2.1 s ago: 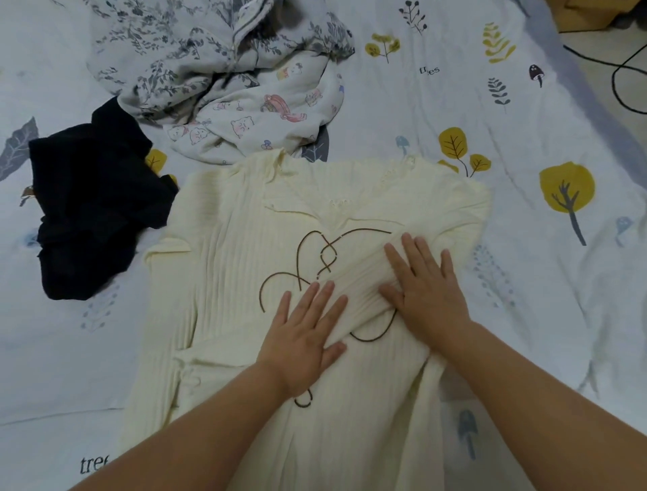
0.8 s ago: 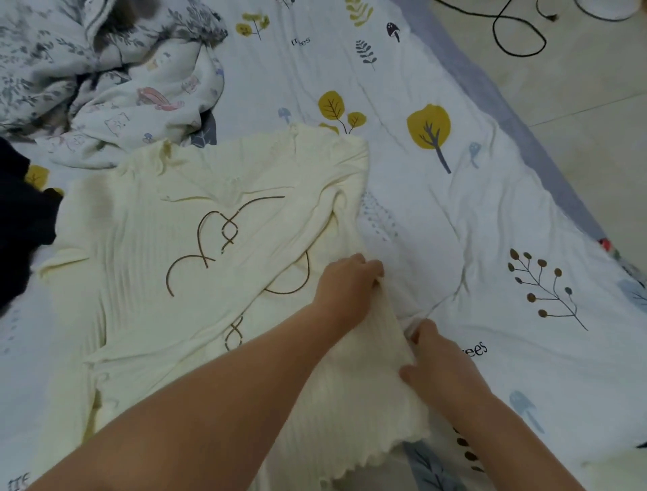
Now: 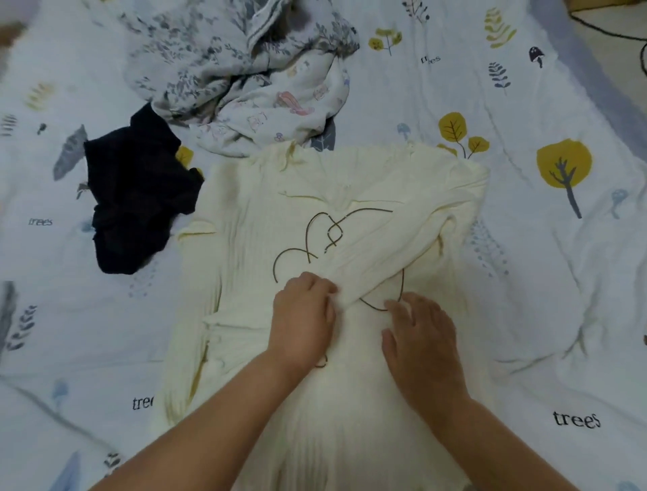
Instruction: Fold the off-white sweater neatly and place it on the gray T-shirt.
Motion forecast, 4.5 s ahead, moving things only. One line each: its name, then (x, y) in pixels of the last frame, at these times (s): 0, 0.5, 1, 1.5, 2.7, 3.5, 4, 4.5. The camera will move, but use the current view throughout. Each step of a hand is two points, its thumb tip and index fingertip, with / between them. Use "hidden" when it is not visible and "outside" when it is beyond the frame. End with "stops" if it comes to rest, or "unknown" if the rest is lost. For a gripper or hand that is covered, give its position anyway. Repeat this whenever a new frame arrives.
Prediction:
off-white ribbed sweater: (339, 314) (341, 306) (328, 305) (327, 309) (326, 311) (272, 310) (332, 303) (333, 297)
left hand: (323, 299)/(332, 293) (219, 309)/(217, 312) (239, 328)/(220, 323) (204, 342)/(196, 315) (212, 383)/(212, 350) (126, 285)/(139, 319) (210, 243)/(206, 197) (227, 179)/(215, 191)
right hand: (388, 329)/(390, 306) (266, 358)/(257, 347) (230, 438)/(254, 406) (267, 449)/(266, 462) (263, 404)/(282, 371) (129, 339)/(129, 310) (314, 321)/(332, 310) (354, 319)/(347, 334)

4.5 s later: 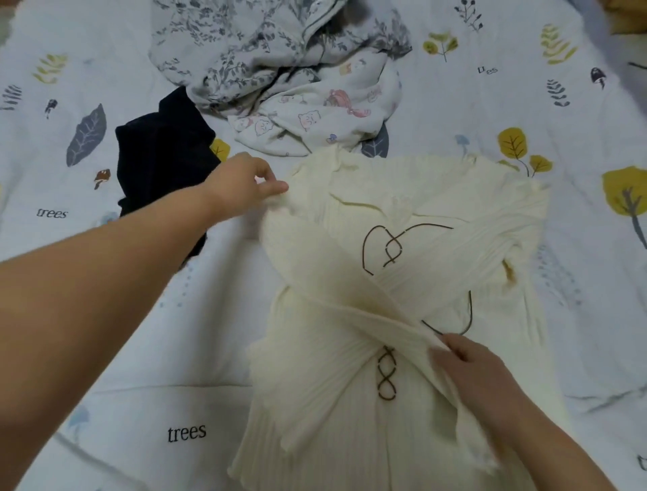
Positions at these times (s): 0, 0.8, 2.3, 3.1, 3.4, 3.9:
off-white ribbed sweater: (394, 319) (396, 312) (382, 312) (379, 317) stops
left hand: (288, 182)/(272, 195) (300, 139)/(302, 144) (299, 188)/(267, 164) (407, 360)/(404, 313) (386, 372)/(385, 330) (235, 413)/(300, 382)
right hand: (430, 348)/(421, 364) (444, 339)/(463, 359) (512, 378)/(521, 367) (464, 377)/(474, 335) (474, 395)/(473, 365) (586, 468)/(500, 405)

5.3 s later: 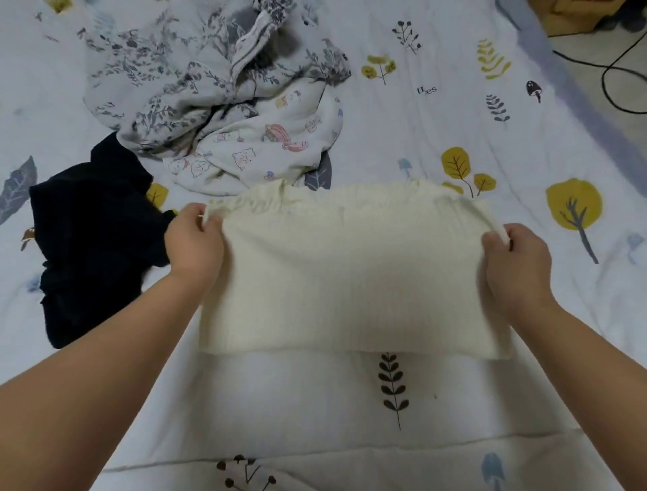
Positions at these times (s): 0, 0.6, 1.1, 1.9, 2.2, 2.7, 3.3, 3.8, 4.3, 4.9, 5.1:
off-white ribbed sweater: (352, 271) (348, 270) (348, 270) (345, 273) (323, 272) (267, 263) (268, 267) (268, 267) (257, 283) (53, 343) outside
left hand: (211, 212)/(213, 218) (340, 259)/(326, 223) (345, 296)/(330, 251) (349, 312)/(346, 274) (312, 263)/(318, 246) (233, 262)/(229, 250) (254, 264)/(250, 221) (247, 260)/(204, 220) (224, 281)/(208, 260) outside outside
right hand: (493, 231)/(487, 240) (379, 259)/(396, 220) (376, 291)/(392, 255) (450, 307)/(459, 311) (389, 268)/(398, 257) (185, 308)/(185, 284) (271, 272)/(297, 233) (283, 272)/(307, 244) (280, 288)/(293, 261) (101, 340)/(107, 300) outside

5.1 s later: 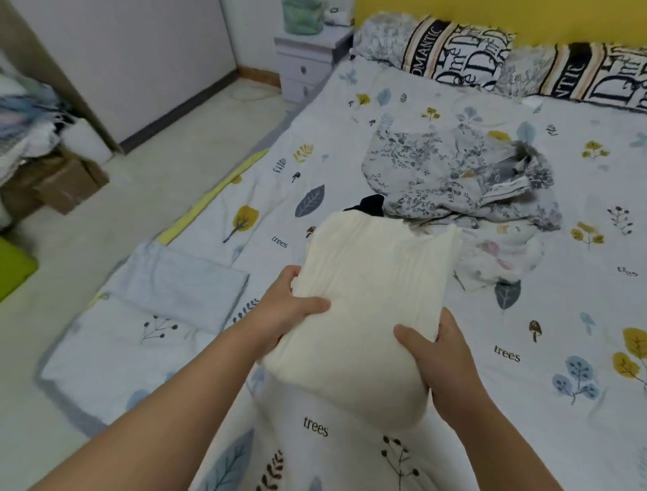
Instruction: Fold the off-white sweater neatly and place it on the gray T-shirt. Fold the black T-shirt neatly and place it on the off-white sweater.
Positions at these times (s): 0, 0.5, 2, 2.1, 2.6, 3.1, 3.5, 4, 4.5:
off-white ribbed sweater: (362, 314) (199, 286) (181, 291) stops
black T-shirt: (370, 206) (370, 206) (370, 206) (370, 206) (370, 206) (370, 206) (370, 206) (370, 206) (376, 240)
left hand: (330, 302)/(316, 275) (158, 271)/(157, 249) (114, 279)/(88, 264) (151, 263)/(144, 241) (160, 272)/(159, 252) (166, 248)/(175, 250) (227, 242)/(226, 247) (359, 260)/(360, 267) (353, 245)/(341, 227)
right hand: (395, 324)/(410, 301) (210, 289)/(231, 265) (184, 259)/(197, 234) (182, 277)/(205, 261) (197, 288)/(219, 274) (203, 255)/(207, 245) (271, 278)/(270, 282) (427, 300)/(423, 301) (413, 275)/(406, 273)

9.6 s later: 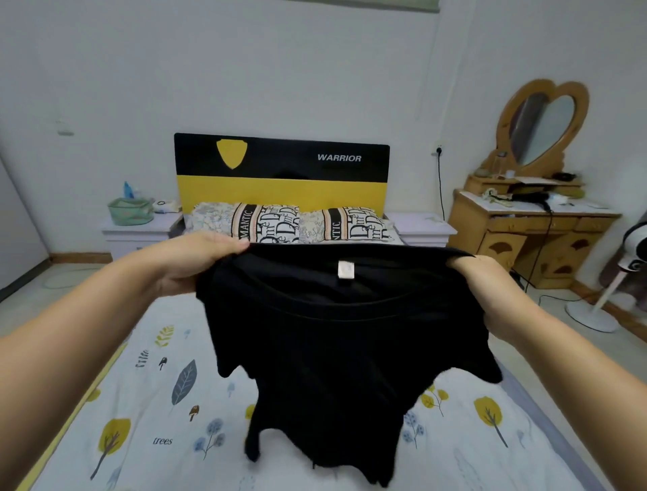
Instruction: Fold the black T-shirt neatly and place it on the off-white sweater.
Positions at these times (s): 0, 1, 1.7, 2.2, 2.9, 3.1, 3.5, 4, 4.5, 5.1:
black T-shirt: (339, 359) (471, 406) outside outside (390, 478) (386, 482) (383, 480) (383, 475) (382, 477) (398, 478)
left hand: (251, 249)/(259, 267) (317, 279)/(309, 292) (287, 324)/(269, 346) (332, 418)/(324, 422) (344, 384)/(339, 386) (342, 392)/(338, 392) (344, 393)/(332, 386) (319, 408)/(313, 410) (386, 423)/(384, 401) (432, 422)/(444, 404)
right hand: (439, 265)/(423, 269) (561, 292)/(557, 310) outside (481, 443)/(500, 472) (436, 402)/(439, 412) (431, 413)/(433, 419) (423, 404)/(427, 409) (446, 428)/(451, 430) (424, 449)/(428, 434) (463, 460)/(465, 460)

